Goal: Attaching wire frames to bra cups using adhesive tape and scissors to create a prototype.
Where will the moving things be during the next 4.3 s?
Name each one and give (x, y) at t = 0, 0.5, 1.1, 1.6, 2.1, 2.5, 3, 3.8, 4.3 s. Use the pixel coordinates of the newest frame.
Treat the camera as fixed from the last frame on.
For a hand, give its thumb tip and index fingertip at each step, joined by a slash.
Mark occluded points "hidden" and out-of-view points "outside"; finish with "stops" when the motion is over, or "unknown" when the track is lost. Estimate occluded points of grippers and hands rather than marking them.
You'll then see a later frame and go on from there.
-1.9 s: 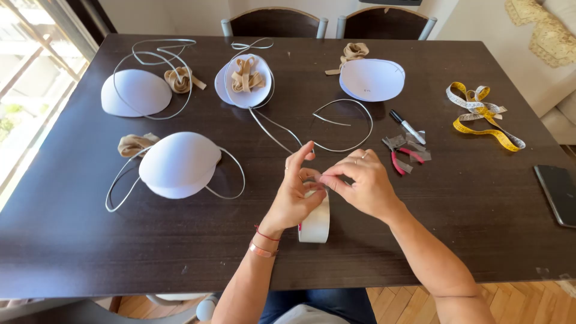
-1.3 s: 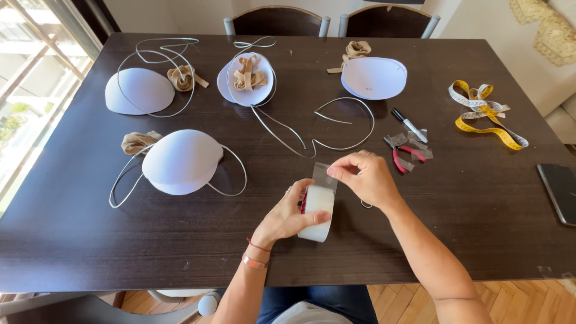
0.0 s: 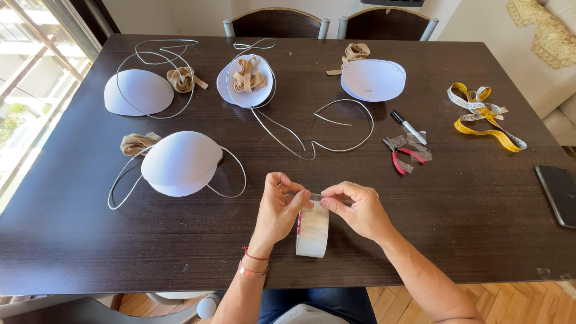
roll of clear packing tape: (312, 229) (314, 227) (346, 202) (505, 191) (498, 192) stops
double-loop silver wire frame: (313, 143) (313, 143) (313, 143) (313, 143) (315, 143) (321, 133) (341, 127) (323, 144) (320, 157)
left hand: (307, 194)/(291, 183) (327, 226)/(298, 181) (349, 242)/(310, 180) (290, 172)/(256, 147) (263, 112)/(267, 118) (260, 130)/(266, 114) (278, 131)/(283, 124) (295, 153)/(298, 153) (317, 165)/(319, 166)
right hand: (322, 201)/(325, 196) (328, 195)/(328, 196) (350, 210)/(376, 172) (483, 191)/(524, 164) (427, 178)/(456, 153) (317, 148)/(315, 150) (353, 127)/(338, 127) (334, 154)/(330, 143) (329, 163)/(320, 159)

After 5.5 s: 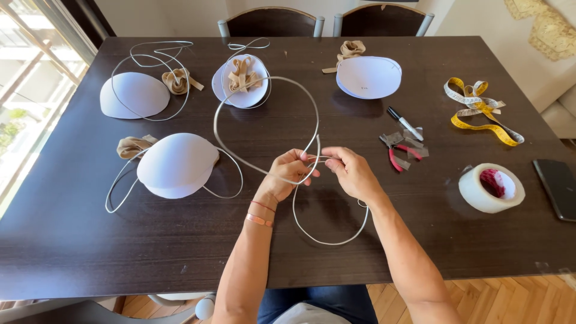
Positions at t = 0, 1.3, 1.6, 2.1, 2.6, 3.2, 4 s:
double-loop silver wire frame: (306, 157) (302, 154) (303, 152) (299, 155) (295, 152) (291, 149) (320, 143)
left hand: (309, 167)/(307, 158) (292, 147)/(298, 145) (294, 158)/(302, 148) (310, 151)/(312, 157) (304, 150)/(303, 158) (298, 146)/(298, 155) (310, 167)/(303, 152)
right hand: (328, 161)/(323, 151) (326, 156)/(324, 155) (329, 154)/(326, 154) (321, 158)/(319, 157) (338, 166)/(333, 168) (331, 162)/(330, 158) (319, 158)/(323, 148)

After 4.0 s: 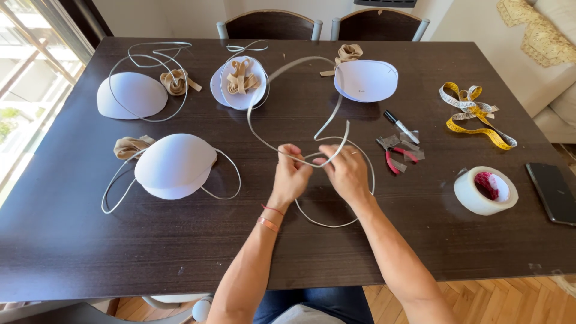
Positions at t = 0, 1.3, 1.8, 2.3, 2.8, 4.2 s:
double-loop silver wire frame: (316, 144) (310, 146) (312, 143) (311, 143) (319, 134) (299, 152)
left hand: (306, 168)/(299, 153) (307, 174)/(312, 167) (310, 174)/(313, 167) (303, 166)/(304, 158) (293, 152)/(300, 155) (304, 156)/(313, 157)
right hand: (315, 160)/(319, 150) (319, 155)/(325, 156) (319, 154)/(326, 155) (342, 144)/(337, 143) (349, 144)/(347, 139) (334, 157)/(323, 152)

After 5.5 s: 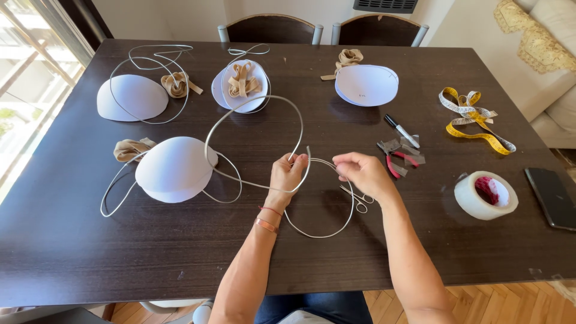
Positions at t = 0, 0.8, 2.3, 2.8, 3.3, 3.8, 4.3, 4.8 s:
right hand: (341, 168)/(336, 159) (337, 180)/(328, 169) (324, 167)/(323, 162) (325, 161)/(324, 157) (374, 139)/(376, 135) (389, 144)/(388, 131) (389, 144)/(391, 143) (388, 139)/(392, 140)

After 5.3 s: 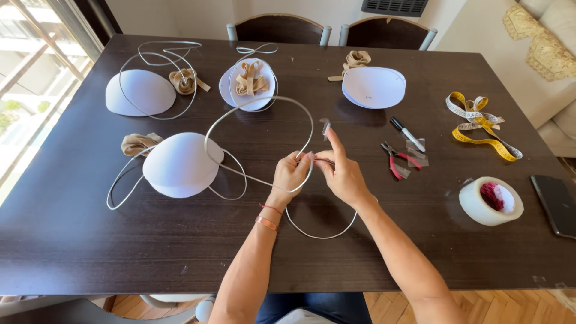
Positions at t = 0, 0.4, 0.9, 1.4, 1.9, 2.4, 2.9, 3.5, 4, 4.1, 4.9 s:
double-loop silver wire frame: (299, 157) (305, 159) (301, 155) (302, 155) (316, 152) (322, 161) (309, 160) (311, 171) (328, 156) (338, 153) (333, 157)
small piece of clear tape: (326, 127) (335, 122) (339, 123) (339, 121) (336, 125) (335, 143) (339, 155) (319, 144) (349, 120) (360, 118) (348, 121)
left hand: (310, 155)/(310, 166) (309, 157)/(306, 162) (302, 155)/(307, 154) (301, 154)/(303, 156) (309, 157)/(300, 161) (300, 151)/(302, 145) (292, 151)/(295, 145) (296, 147)/(300, 146) (315, 163)/(312, 168) (313, 168)/(310, 172) (326, 174)/(327, 174)
right hand: (318, 162)/(330, 127) (318, 164)/(339, 126) (324, 159)/(342, 126) (327, 156)/(342, 123) (318, 157)/(339, 130) (311, 168)/(336, 145) (341, 164)/(341, 154) (318, 177)/(323, 146) (330, 152)/(354, 123) (340, 149)/(361, 122) (339, 157)/(351, 124)

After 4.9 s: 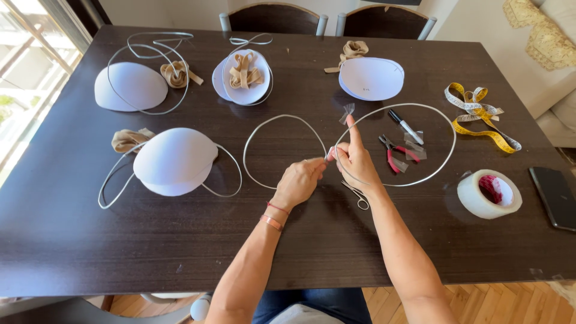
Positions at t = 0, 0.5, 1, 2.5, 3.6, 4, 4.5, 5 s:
double-loop silver wire frame: (331, 149) (331, 145) (328, 145) (315, 138) (321, 140) stops
small piece of clear tape: (347, 112) (350, 111) (346, 111) (320, 162) (320, 155) stops
left hand: (324, 167)/(325, 167) (322, 162)/(324, 162) (322, 159)/(324, 158) (313, 154)/(317, 156) (318, 158)/(323, 158) stops
right hand: (337, 150)/(349, 116) (339, 151)/(354, 113) (337, 148)/(350, 114) (319, 166)/(329, 148) (318, 148)/(327, 151) stops

